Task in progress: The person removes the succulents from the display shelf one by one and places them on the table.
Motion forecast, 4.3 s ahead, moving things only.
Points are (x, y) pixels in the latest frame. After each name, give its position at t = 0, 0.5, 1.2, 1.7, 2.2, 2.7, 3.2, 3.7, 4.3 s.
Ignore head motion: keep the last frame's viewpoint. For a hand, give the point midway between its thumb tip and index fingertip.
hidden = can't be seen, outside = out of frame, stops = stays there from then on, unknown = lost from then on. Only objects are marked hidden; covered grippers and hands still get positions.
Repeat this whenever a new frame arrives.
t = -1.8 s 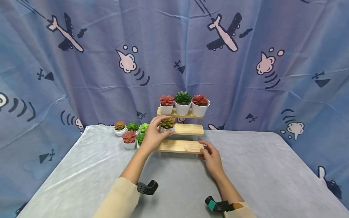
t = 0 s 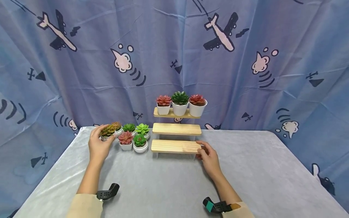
yellow-green succulent in round white pot: (108, 133) (110, 136) (111, 140) stops
red succulent in square white pot: (163, 105) (163, 105) (163, 105) (163, 105) (163, 105) (163, 105) (164, 105) (163, 106) (157, 118)
left hand: (118, 130) (120, 133) (121, 136) (118, 130) (144, 111) (167, 103) (175, 102) (175, 103) (170, 116)

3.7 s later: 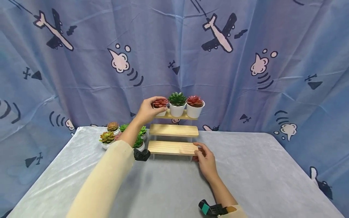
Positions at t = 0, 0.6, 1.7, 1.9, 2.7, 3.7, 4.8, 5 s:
red succulent in square white pot: (160, 107) (154, 118) (133, 146) (134, 146) (135, 153) (133, 154) stops
left hand: (173, 104) (167, 117) (146, 143) (147, 144) (146, 151) (145, 152) (165, 112) (173, 106)

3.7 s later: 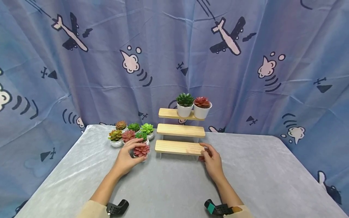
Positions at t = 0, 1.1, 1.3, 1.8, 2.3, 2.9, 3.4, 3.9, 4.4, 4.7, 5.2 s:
dark green succulent in tall white pot: (185, 105) (185, 105) (185, 105) (185, 105) (185, 106) (179, 109) (164, 115) (140, 126) (128, 133) (124, 136) (123, 139)
left hand: (153, 151) (173, 111) (181, 107) (194, 100) (196, 102) (190, 105) (174, 113) (151, 125) (137, 130) (134, 133) (132, 137)

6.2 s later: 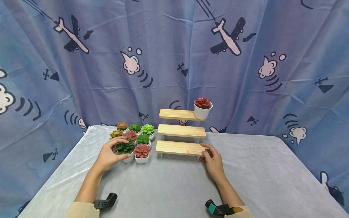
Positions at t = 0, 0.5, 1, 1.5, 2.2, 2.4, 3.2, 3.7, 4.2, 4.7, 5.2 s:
red succulent in round white pot: (202, 108) (202, 108) (202, 108) (202, 108) (205, 108) (205, 109) (198, 111) (181, 113) (160, 117) (138, 124) (116, 127)
left hand: (136, 148) (135, 144) (154, 124) (192, 108) (218, 103) (217, 106) (209, 109) (192, 110) (172, 114) (150, 120) (126, 123)

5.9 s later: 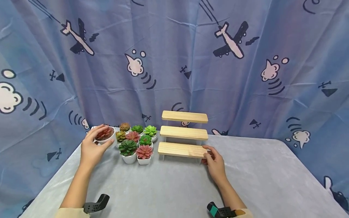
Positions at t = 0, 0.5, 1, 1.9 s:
red succulent in round white pot: (105, 136) (105, 140) (108, 146) (110, 151)
left hand: (118, 133) (117, 137) (119, 143) (120, 146)

